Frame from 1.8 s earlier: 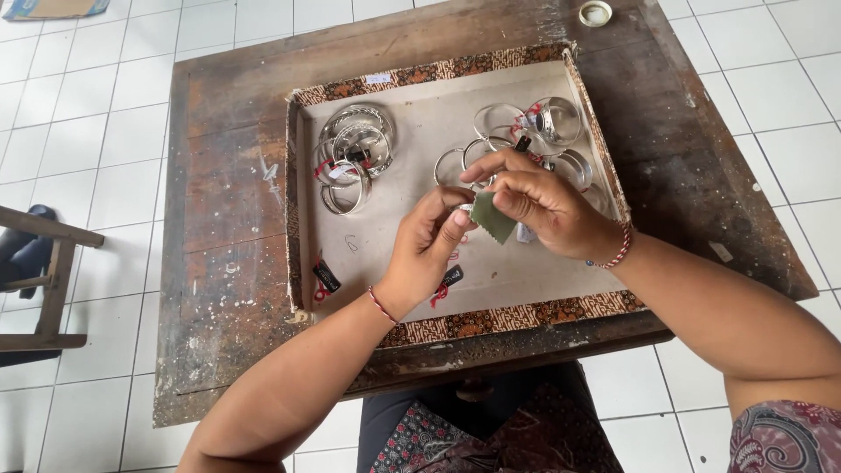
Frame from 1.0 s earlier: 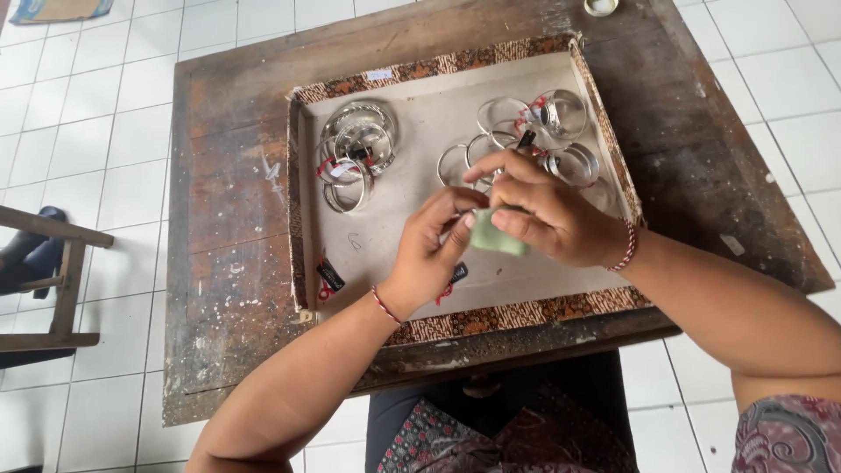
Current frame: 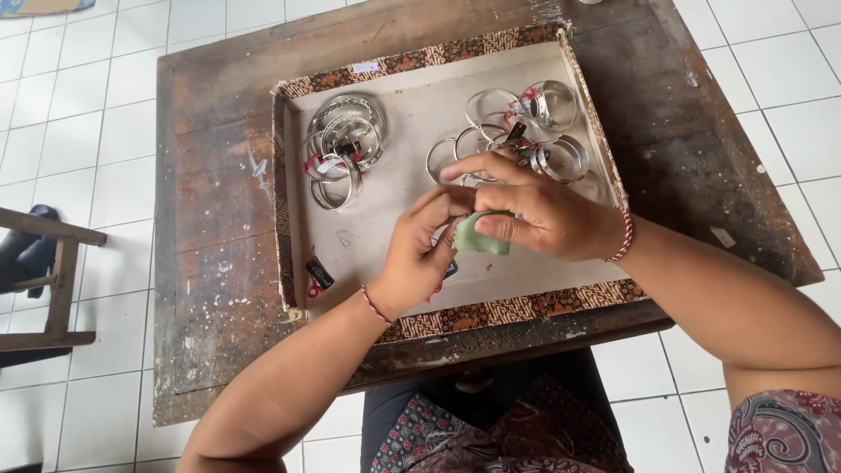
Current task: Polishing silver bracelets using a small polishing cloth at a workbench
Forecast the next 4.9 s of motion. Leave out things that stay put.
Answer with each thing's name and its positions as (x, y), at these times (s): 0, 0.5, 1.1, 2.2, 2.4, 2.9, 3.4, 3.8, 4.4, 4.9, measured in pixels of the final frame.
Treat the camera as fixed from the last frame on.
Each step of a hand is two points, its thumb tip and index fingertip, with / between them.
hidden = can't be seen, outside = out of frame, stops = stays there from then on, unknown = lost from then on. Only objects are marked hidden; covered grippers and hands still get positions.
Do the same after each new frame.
green polishing cloth: (480, 235) (483, 228) (487, 225) (477, 236) (486, 219) (484, 228) (481, 231) (483, 229) (480, 227) (481, 235)
left hand: (470, 216)/(477, 223) (463, 213)/(464, 225) (450, 207)/(456, 229) (469, 213)/(463, 234) (451, 204)/(453, 229) (455, 202)/(457, 230) (461, 209)/(458, 230) stops
right hand: (475, 226)/(489, 232) (479, 216)/(498, 224) (487, 214)/(504, 217) (480, 228)/(495, 229) (482, 207)/(496, 218) (485, 219)/(499, 222) (481, 224)/(495, 228) (482, 224)/(495, 228) (478, 220)/(490, 227) (477, 232)/(485, 231)

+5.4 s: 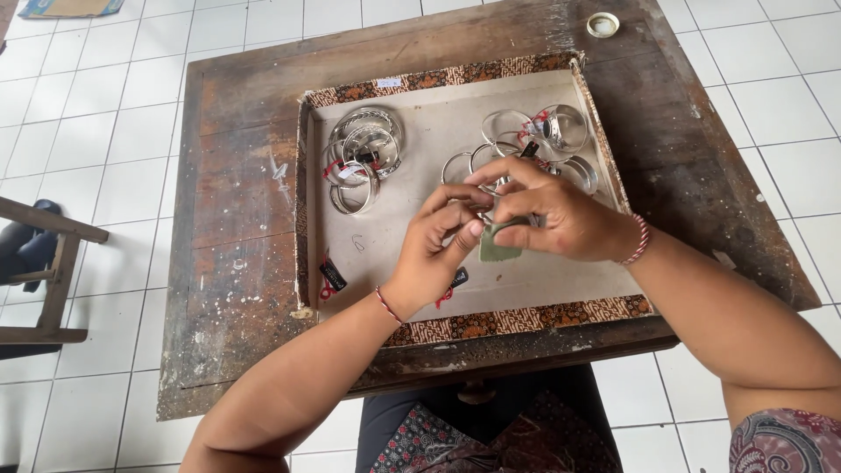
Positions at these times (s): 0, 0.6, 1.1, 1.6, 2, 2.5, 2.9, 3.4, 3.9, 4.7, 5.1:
green polishing cloth: (498, 242) (505, 227) (503, 242) (507, 249) (503, 243) (507, 229) (499, 223) (502, 226) (505, 231) (501, 227) (503, 240)
left hand: (479, 219)/(476, 238) (463, 209)/(464, 232) (485, 224)/(480, 237) (492, 236)/(486, 245) (487, 229)/(479, 241) (466, 210)/(471, 233) (470, 212)/(473, 233) (466, 209)/(468, 235) (473, 215)/(473, 240) (451, 198)/(472, 211) (480, 219)/(493, 206)
right hand: (493, 240)/(502, 239) (499, 223)/(498, 218) (493, 241)/(499, 242) (497, 245)/(507, 243) (493, 241)/(507, 239) (498, 230)/(509, 223) (485, 228)/(487, 209) (494, 228)/(499, 223) (494, 232)/(506, 234) (494, 225)/(495, 223) (489, 231)/(510, 243)

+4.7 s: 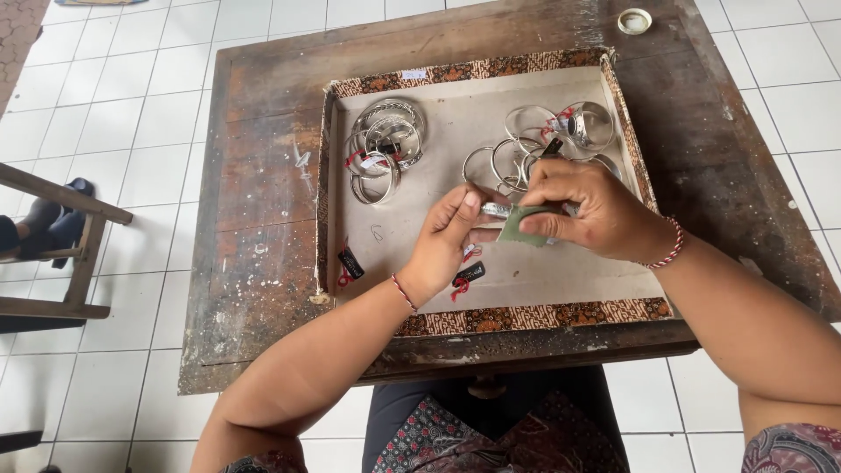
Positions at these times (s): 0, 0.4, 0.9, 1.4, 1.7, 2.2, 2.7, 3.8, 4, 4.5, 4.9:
green polishing cloth: (524, 225) (525, 238) (518, 240) (524, 244) (526, 236) (523, 242) (517, 243) (521, 222) (519, 227) (531, 202) (533, 194)
wide engraved silver bracelet: (495, 210) (497, 210) (496, 210) (501, 217) (494, 210) (501, 210) (502, 208) (497, 206) (492, 201) (502, 213) (513, 222)
left hand: (475, 193)/(495, 207) (503, 215)/(516, 203) (496, 207)/(513, 202) (512, 226)/(517, 213) (504, 217)/(512, 202) (510, 226)/(517, 195) (509, 221)/(518, 186) (480, 196)/(503, 179) (471, 189)/(498, 175) (497, 211)/(505, 179) (508, 224)/(512, 176)
right hand: (517, 222)/(518, 220) (512, 228)/(532, 240) (513, 240)/(530, 244) (521, 245)/(532, 251) (518, 243)/(537, 236) (513, 249)/(527, 239) (511, 246)/(530, 241) (519, 209)/(531, 222) (512, 220)/(520, 220) (518, 188)/(518, 184) (519, 189)/(530, 181)

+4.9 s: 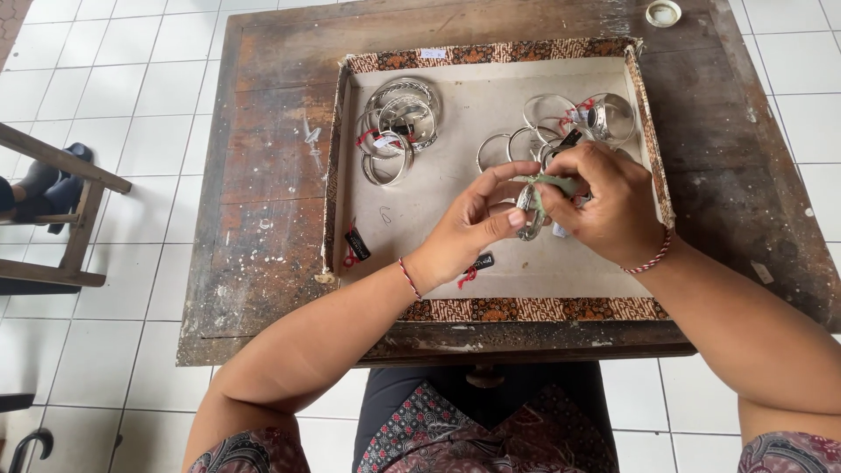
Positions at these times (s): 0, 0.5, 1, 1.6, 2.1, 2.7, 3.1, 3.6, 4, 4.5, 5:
green polishing cloth: (552, 185) (547, 196) (547, 196) (557, 197) (542, 217) (551, 247) (553, 206) (543, 231) (549, 249) (573, 199) (551, 252)
wide engraved silver bracelet: (530, 213) (538, 225) (535, 215) (530, 221) (542, 231) (546, 218) (544, 229) (546, 227) (547, 219) (544, 228) (547, 218)
left hand: (525, 214)/(531, 165) (549, 253)/(541, 178) (541, 235)/(537, 175) (531, 224)/(539, 183) (558, 250)/(562, 187) (554, 247)/(563, 199) (555, 250)/(560, 195) (552, 245)/(562, 204) (552, 250)/(560, 203) (560, 256)/(560, 191) (554, 243)/(565, 209)
right hand: (538, 179)/(551, 171) (540, 193)/(553, 172) (538, 191)/(550, 179) (549, 184)/(556, 186) (537, 195)/(545, 182) (528, 227)/(536, 238) (532, 198)/(558, 201) (538, 200)/(546, 212) (538, 223)/(552, 236) (550, 183)/(566, 199) (534, 229)/(559, 238)

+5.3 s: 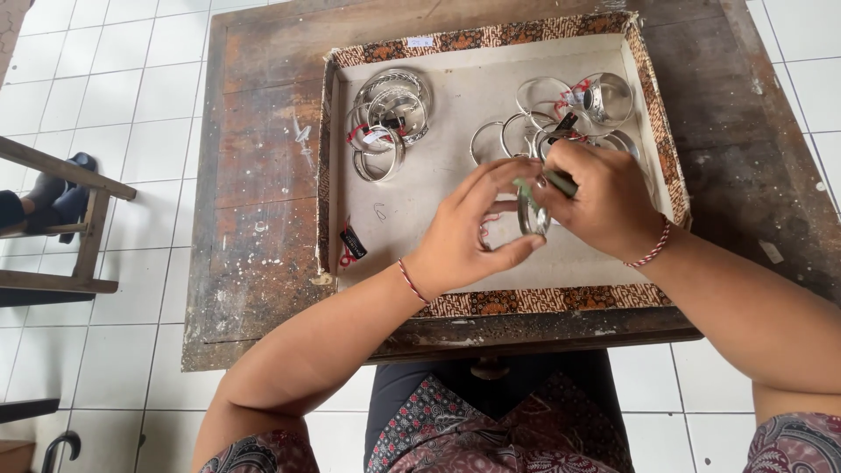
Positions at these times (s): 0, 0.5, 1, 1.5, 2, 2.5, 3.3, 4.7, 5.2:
green polishing cloth: (552, 184) (552, 183) (542, 206) (551, 181) (535, 232) (534, 193) (544, 183) (667, 59) (636, 85)
wide engraved silver bracelet: (532, 210) (530, 215) (535, 215) (526, 204) (542, 198) (517, 219) (522, 206) (394, 134) (381, 160)
left hand: (545, 240)/(534, 169) (539, 245)/(532, 166) (546, 237)/(550, 182) (523, 233)/(523, 168) (538, 232)/(548, 202) (518, 212)/(525, 167) (522, 218)/(523, 173) (396, 159)/(401, 99) (465, 198)/(486, 163)
right hand: (522, 185)/(555, 181) (536, 175)/(558, 184) (525, 191)/(545, 197) (536, 178)/(561, 182) (532, 202)/(544, 234) (529, 187)/(544, 190) (535, 175)/(559, 188) (664, 36)/(654, 64) (624, 67)/(630, 97)

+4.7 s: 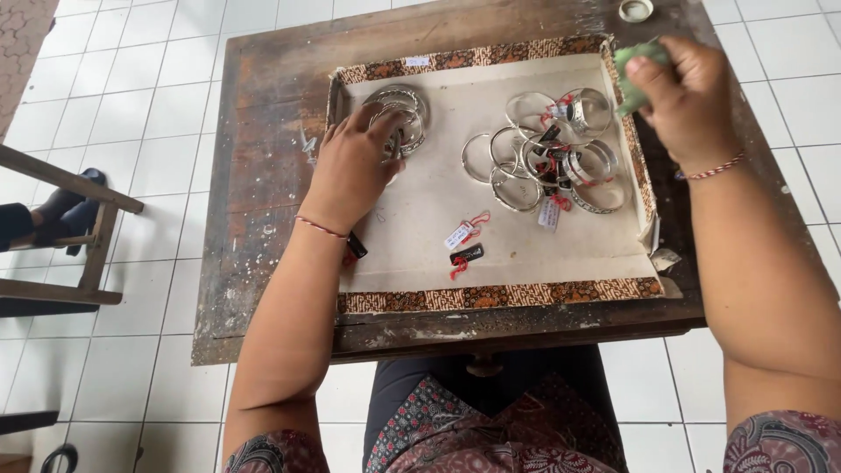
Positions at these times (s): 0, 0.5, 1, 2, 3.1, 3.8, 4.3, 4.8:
green polishing cloth: (637, 75) (611, 98) (591, 114) (555, 148) (559, 156) (518, 183) (520, 207) (518, 204)
wide engraved silver bracelet: (394, 142) (382, 165) stops
thin silver bangle: (482, 158) (482, 158) (492, 181) (513, 194) (511, 197) (498, 200) (491, 203) (493, 206)
left hand: (396, 166)/(401, 111) (461, 202)/(480, 170) (488, 190)/(485, 177) (491, 201)/(499, 194) (491, 202)/(496, 200) (501, 204)/(503, 195) stops
right hand: (633, 55)/(626, 79) (600, 82)/(606, 108) (579, 107)/(607, 132) (554, 131)/(556, 119) (566, 124)/(575, 120) (547, 178)/(537, 160) (514, 207)/(505, 185) (513, 203)/(520, 208)

